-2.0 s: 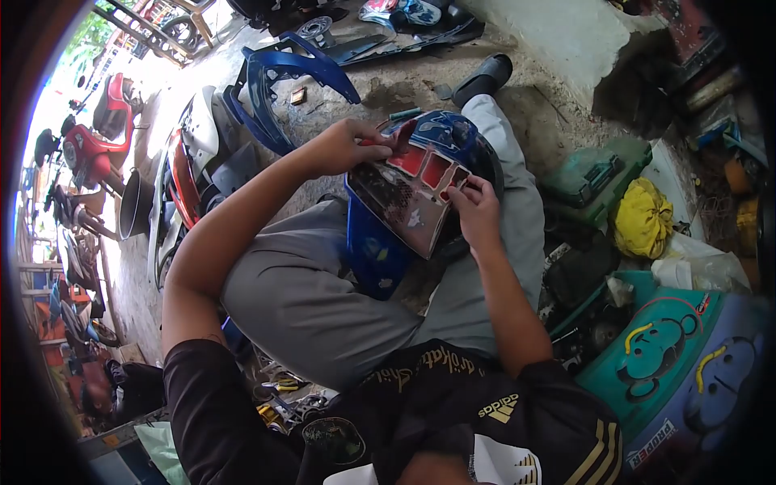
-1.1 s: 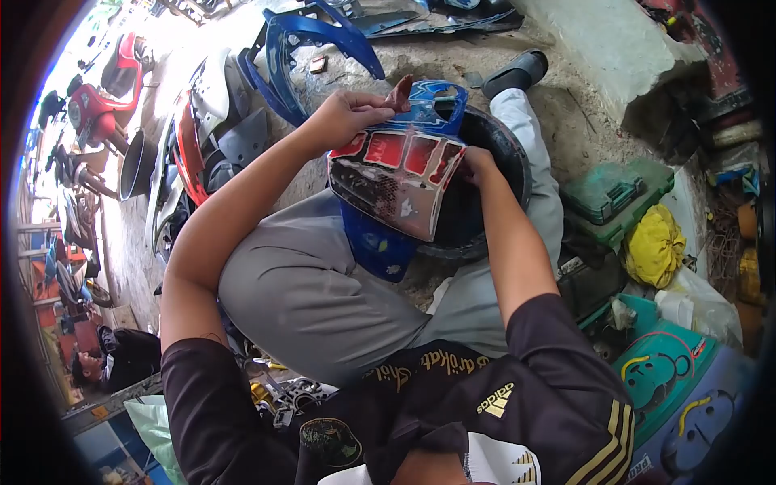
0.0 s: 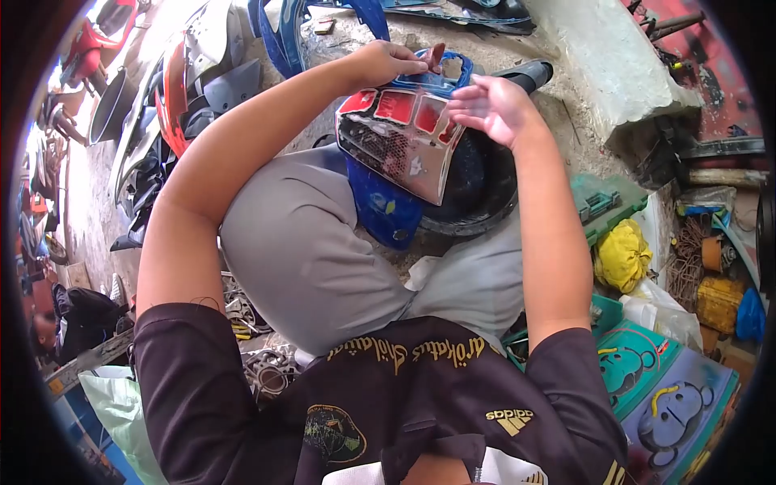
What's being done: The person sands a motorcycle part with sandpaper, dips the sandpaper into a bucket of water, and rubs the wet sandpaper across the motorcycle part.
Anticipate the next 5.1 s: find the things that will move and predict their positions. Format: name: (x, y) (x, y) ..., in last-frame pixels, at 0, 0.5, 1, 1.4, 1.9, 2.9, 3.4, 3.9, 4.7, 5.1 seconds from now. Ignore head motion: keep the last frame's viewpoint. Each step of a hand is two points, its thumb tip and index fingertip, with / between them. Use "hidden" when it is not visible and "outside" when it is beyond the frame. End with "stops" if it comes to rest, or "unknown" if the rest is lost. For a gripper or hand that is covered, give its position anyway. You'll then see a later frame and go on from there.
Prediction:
red and grey sandpaper: (434, 58) (426, 58) (430, 61) (431, 60) (425, 55) (427, 62) (430, 69) (434, 85) (442, 95) (424, 48)
left hand: (423, 68)/(419, 71) (417, 68)/(415, 75) (419, 73)/(416, 77) (422, 69)/(417, 77) (418, 68)/(415, 73) (414, 73)/(414, 82) (415, 84)/(416, 78) (413, 98)/(418, 88) (416, 100)/(424, 92) (414, 67)/(415, 64)
right hand: (471, 76)/(455, 95) (486, 125)/(478, 129) (438, 159)/(432, 162) (464, 141)/(456, 150) (435, 71)/(419, 86) (466, 137)/(457, 143) (463, 84)/(448, 90) (432, 163)/(425, 166) (469, 94)/(458, 94) (467, 159)/(463, 163)

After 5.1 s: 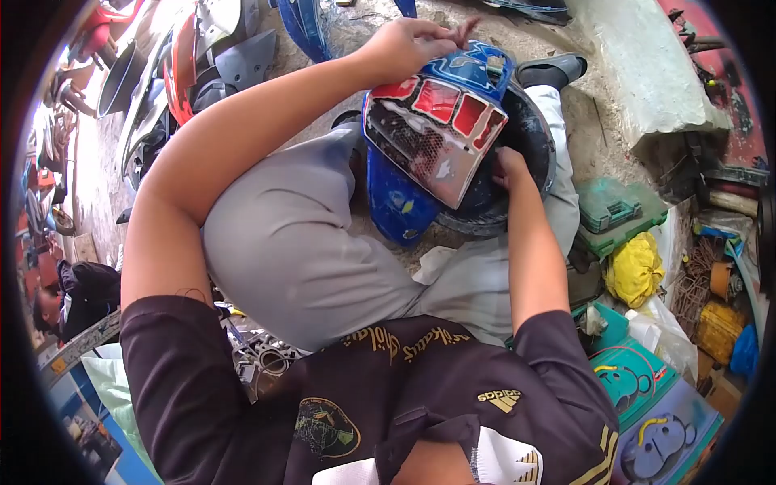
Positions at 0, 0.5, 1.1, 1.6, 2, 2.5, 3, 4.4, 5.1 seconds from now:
blue and red motorcycle fairing: (430, 133) (431, 137) (431, 146) (435, 142) (435, 144) (430, 144) (429, 144) (422, 149) (422, 145)
red and grey sandpaper: (464, 33) (445, 47) (444, 48) (440, 48) (440, 46) (444, 47) (437, 47) (449, 82) (462, 96)
left hand: (452, 53)/(452, 48) (429, 57)/(434, 66) (433, 61)/(438, 70) (430, 61)/(434, 68) (430, 61)/(434, 69) (436, 60)/(440, 68) (431, 62)/(436, 73) (435, 79)/(439, 82) (440, 88)/(441, 87)
right hand: (493, 150)/(488, 153) (473, 127)/(464, 130) (537, 99)/(521, 107) (478, 141)/(464, 140) (507, 145)/(498, 138) (496, 71)/(468, 89) (554, 118)/(534, 117) (449, 107)/(461, 111) (454, 132)/(457, 119)

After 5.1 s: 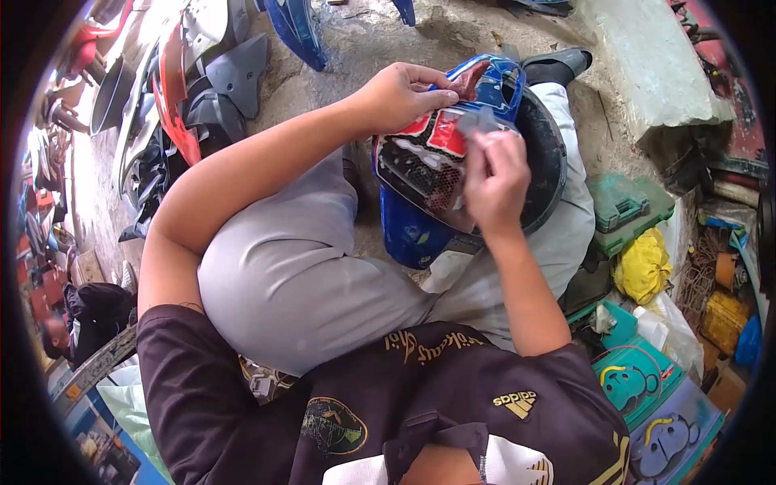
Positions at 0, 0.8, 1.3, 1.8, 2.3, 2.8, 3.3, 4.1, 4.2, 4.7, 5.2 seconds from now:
blue and red motorcycle fairing: (434, 160) (443, 160) (440, 159) (449, 160) (454, 162) (452, 158) (445, 153) stops
red and grey sandpaper: (475, 107) (490, 117) (481, 97) (530, 140) (503, 143) (516, 125) (455, 119) (446, 99) (441, 99) (505, 68) (480, 92)
left hand: (452, 99)/(452, 96) (454, 100)/(453, 76) (454, 123)/(461, 78) (458, 121)/(463, 79) (465, 122)/(466, 83) (456, 112)/(462, 82) (435, 89)/(461, 81) (439, 79)/(455, 71) (437, 79)/(454, 74) (443, 77)/(455, 73) (444, 78)/(453, 74)
right hand: (468, 147)/(472, 133) (513, 138)/(514, 129) (479, 117)/(484, 104) (535, 153)/(539, 148) (510, 155)/(513, 145) (516, 130)/(514, 122) (462, 143)/(456, 121) (461, 123)/(446, 100) (457, 122)/(438, 99) (498, 89)/(500, 66) (471, 134)/(472, 104)

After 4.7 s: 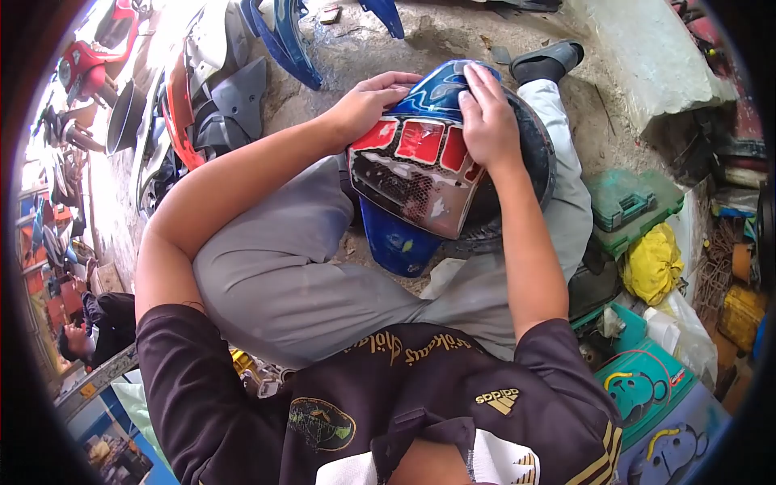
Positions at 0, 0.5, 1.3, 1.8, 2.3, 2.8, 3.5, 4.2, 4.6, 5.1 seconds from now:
blue and red motorcycle fairing: (415, 167) (415, 165) (430, 163) (449, 139) (452, 129) (445, 128) (445, 128) (443, 136) stops
red and grey sandpaper: (469, 70) (440, 98) hidden hidden hidden hidden hidden hidden hidden (464, 182)
left hand: (407, 88)/(423, 82) (408, 88)/(421, 83) (447, 99)/(440, 77) (440, 125)/(469, 85) (431, 121)/(448, 68) (423, 118)/(428, 74) (427, 140)/(432, 72) stops
right hand: (463, 92)/(466, 69) (435, 140)/(435, 110) (484, 161)/(485, 153) (487, 145)/(482, 132) (462, 140)/(463, 118) (442, 138)/(444, 119) (441, 135)/(440, 117) (474, 180)/(470, 162) (468, 172)/(463, 175) (464, 187)/(456, 176)

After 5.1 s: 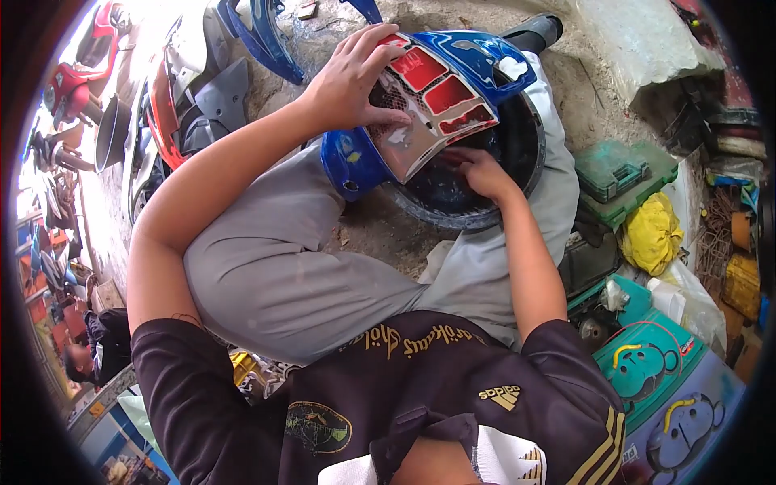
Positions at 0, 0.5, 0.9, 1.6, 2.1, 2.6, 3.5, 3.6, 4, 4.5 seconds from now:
blue and red motorcycle fairing: (422, 108) (420, 109) (422, 105) (420, 103) (414, 102) (418, 105) (413, 104) (411, 103) (412, 94) (443, 104)
red and grey sandpaper: (451, 160) (471, 162) (469, 114) (480, 108) (474, 116) (482, 123) (458, 87) (464, 84) (474, 84) (494, 121)
left hand: (404, 114)/(407, 47) (404, 113)/(405, 47) (405, 115)/(403, 47) (409, 114)/(407, 46) (409, 114)/(406, 48) (408, 113)/(407, 49) (406, 114)/(405, 50) (405, 114)/(405, 50) (409, 110)/(402, 51) (436, 115)/(462, 58)
right hand: (452, 165)/(443, 154) (476, 157)/(470, 157) (480, 118)/(497, 119) (486, 103)/(496, 107) (469, 122)/(476, 104) (495, 120)/(491, 117) (434, 104)/(447, 91) (444, 101)/(453, 90) (460, 90)/(466, 88) (486, 119)/(490, 119)

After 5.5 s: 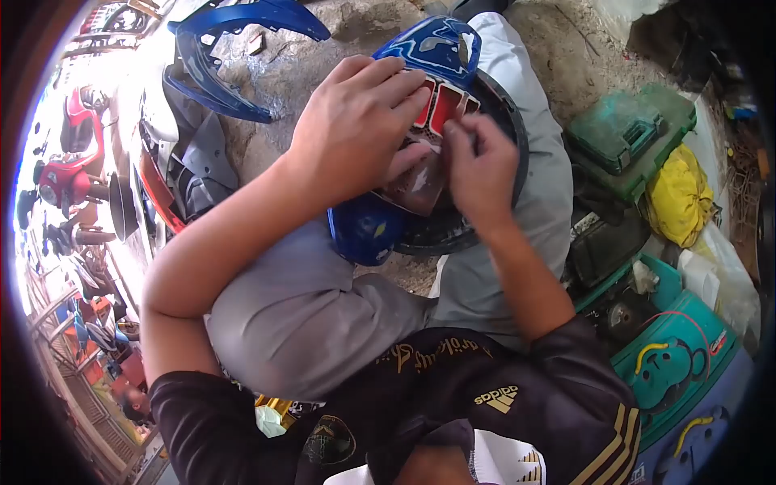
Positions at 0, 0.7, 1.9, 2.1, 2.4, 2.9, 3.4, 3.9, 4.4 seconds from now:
blue and red motorcycle fairing: (415, 143) (418, 122) (426, 131) (425, 131) (425, 129) (427, 133) stops
red and grey sandpaper: (463, 122) (464, 126) (469, 128) (467, 116) (459, 128) (457, 131) (461, 119) (467, 112) (472, 106)
right hand: (450, 122)/(451, 125) (454, 123)/(454, 122) (460, 134)/(457, 128) (462, 123)/(458, 111) (461, 139)/(453, 122) (468, 130)/(457, 122) (463, 130)/(460, 119) (464, 126)/(460, 111) (467, 124)/(463, 114)

